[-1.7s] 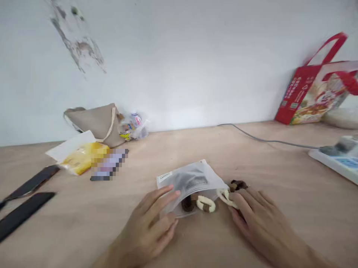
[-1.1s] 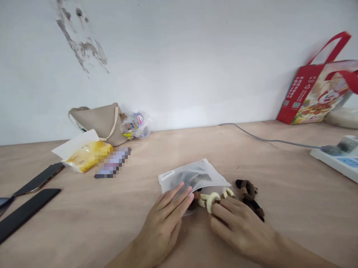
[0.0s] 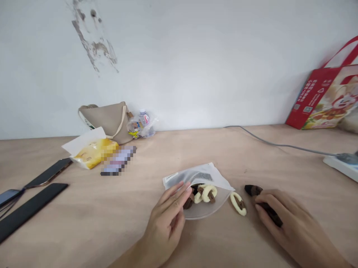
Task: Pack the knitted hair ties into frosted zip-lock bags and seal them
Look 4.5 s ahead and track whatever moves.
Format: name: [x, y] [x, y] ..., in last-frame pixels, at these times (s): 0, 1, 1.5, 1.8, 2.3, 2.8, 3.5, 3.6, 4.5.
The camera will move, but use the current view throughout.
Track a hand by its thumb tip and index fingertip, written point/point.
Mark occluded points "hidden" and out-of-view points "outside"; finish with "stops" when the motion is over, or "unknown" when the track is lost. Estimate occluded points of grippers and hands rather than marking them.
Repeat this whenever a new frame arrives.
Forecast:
frosted zip-lock bag: [198, 191] [196, 189] [196, 192] [199, 194] [199, 189] [200, 185] [203, 184] [207, 184] [207, 199]
cream knitted hair tie: [209, 194] [202, 191] [202, 195] [206, 196] [207, 193] [211, 187] hidden hidden hidden
cream knitted hair tie: [238, 203] [232, 199] [188, 174] [190, 173] [195, 174] hidden hidden hidden hidden
black knitted hair tie: [272, 214] [272, 214] [272, 214] [236, 200] [184, 181] hidden hidden hidden hidden
black knitted hair tie: [254, 191] [254, 191] [254, 191] [254, 191] [249, 191] [193, 179] hidden hidden hidden
brown knitted hair tie: hidden [187, 175] [186, 184] [188, 183] hidden hidden hidden hidden hidden
left hand: [177, 207]/[194, 190] [167, 187]/[180, 164] [166, 188]/[180, 163] [167, 191]/[179, 165] [170, 189]/[181, 162] [178, 182]/[189, 160] [169, 176]/[171, 176] [170, 175]/[169, 167] [172, 184]/[168, 171]
right hand: [259, 208]/[255, 202] [250, 222]/[237, 210] [256, 191]/[249, 180] unknown

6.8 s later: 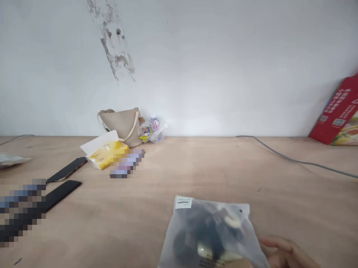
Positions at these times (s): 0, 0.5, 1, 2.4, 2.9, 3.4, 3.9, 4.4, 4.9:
frosted zip-lock bag: hidden hidden hidden [206, 158] [213, 153] [234, 180] [230, 189] [217, 192] [213, 193]

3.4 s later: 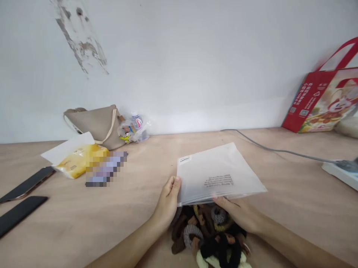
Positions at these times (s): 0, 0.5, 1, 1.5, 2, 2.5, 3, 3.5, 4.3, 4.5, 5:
frosted zip-lock bag: [217, 176] [214, 185] [201, 190] [199, 191] [203, 186] [199, 183] [194, 186] [195, 189] [194, 187] [195, 188] [194, 190]
cream knitted hair tie: hidden [229, 227] [229, 227] [229, 227] [229, 227] [232, 214] [208, 195] [188, 178] hidden hidden hidden
gray knitted hair tie: hidden hidden [212, 217] [212, 217] [212, 217] [212, 217] [213, 211] [201, 187] [188, 185] hidden hidden
gray knitted hair tie: [219, 215] [219, 215] [219, 215] [219, 215] [219, 215] [219, 215] [219, 215] [219, 215] [203, 191] [187, 190] [187, 190]
olive knitted hair tie: hidden hidden [189, 218] [189, 218] [189, 218] [189, 218] [189, 218] [189, 218] [189, 218] [192, 217] [197, 185]
left hand: [183, 175]/[184, 187] [175, 185]/[173, 202] [181, 197]/[172, 191] [179, 201]/[184, 200] [182, 198]/[192, 191] [174, 194]/[192, 181] [170, 197]/[190, 177] [171, 199]/[189, 176] stops

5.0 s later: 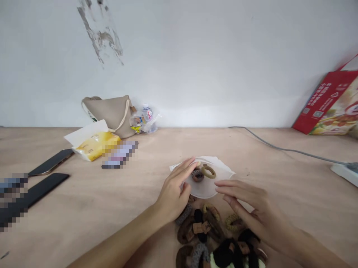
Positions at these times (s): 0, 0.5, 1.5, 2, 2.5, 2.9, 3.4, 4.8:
frosted zip-lock bag: [204, 176] [204, 175] [205, 176] [204, 175] [206, 166] [210, 163] [210, 165] [219, 186]
olive knitted hair tie: [208, 171] [204, 169] [204, 169] [204, 169] [202, 163] hidden hidden hidden
olive knitted hair tie: [234, 222] [237, 222] [195, 180] [195, 180] [195, 171] [198, 170] [197, 170] [207, 187]
olive knitted hair tie: [211, 211] [211, 211] [210, 209] [197, 171] hidden hidden hidden hidden
brown knitted hair tie: [215, 224] [215, 224] [215, 224] [215, 224] [210, 192] [203, 157] [208, 159] hidden
olive knitted hair tie: hidden hidden hidden hidden [192, 194] [192, 193] [195, 160] hidden
black knitted hair tie: [199, 225] [199, 225] [199, 225] [199, 225] [199, 225] [199, 225] hidden [226, 180]
left hand: [183, 183]/[199, 162] [182, 182]/[199, 162] [183, 183]/[200, 162] [184, 181]/[200, 159] [184, 173]/[199, 150] [187, 166]/[202, 145] [186, 169]/[201, 146] [193, 193]/[212, 168]
right hand: [232, 197]/[216, 191] [244, 220]/[231, 217] [231, 218]/[213, 221] [226, 200]/[210, 191] [219, 201]/[212, 204] [206, 207]/[196, 211] unknown

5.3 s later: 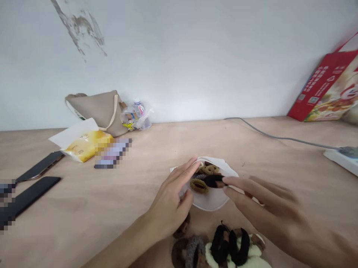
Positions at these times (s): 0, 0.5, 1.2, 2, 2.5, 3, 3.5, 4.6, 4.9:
frosted zip-lock bag: [209, 182] [207, 184] [207, 182] [199, 176] [198, 176] [197, 173] [191, 177] stops
black knitted hair tie: [214, 181] [211, 181] [209, 182] [203, 177] hidden hidden hidden hidden hidden
black knitted hair tie: [239, 246] [219, 211] [199, 176] [193, 171] hidden hidden hidden hidden hidden
black knitted hair tie: [220, 243] [220, 243] [212, 215] [196, 177] hidden hidden hidden hidden hidden
cream knitted hair tie: [213, 256] [213, 256] [202, 230] [196, 187] [192, 185] [187, 183] [187, 187] [190, 189] hidden
brown knitted hair tie: [182, 226] [182, 226] [182, 226] [180, 214] [197, 179] [200, 181] hidden [195, 179] hidden
gray knitted hair tie: hidden hidden hidden hidden hidden [185, 200] [180, 166] hidden hidden
gray knitted hair tie: [195, 252] [195, 252] [195, 252] [195, 252] [195, 252] [195, 252] [195, 252] [197, 233] [184, 175]
left hand: [185, 190]/[200, 162] [182, 189]/[195, 160] [182, 187]/[194, 156] [178, 181]/[188, 152] [178, 182]/[187, 152] [172, 184]/[185, 152] [173, 181]/[182, 149] [172, 180]/[179, 149] [173, 180]/[179, 148]

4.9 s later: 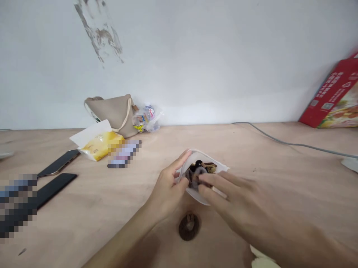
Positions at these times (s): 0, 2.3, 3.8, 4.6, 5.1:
frosted zip-lock bag: [204, 176] [215, 191] [246, 189] [240, 204] [226, 240]
brown knitted hair tie: [189, 226] [208, 171] hidden hidden hidden
cream knitted hair tie: [262, 255] [215, 199] [240, 188] hidden hidden
left hand: [187, 180]/[191, 150] [195, 193]/[205, 155] [197, 181]/[200, 184] [185, 200]/[192, 207] [175, 218]/[180, 190]

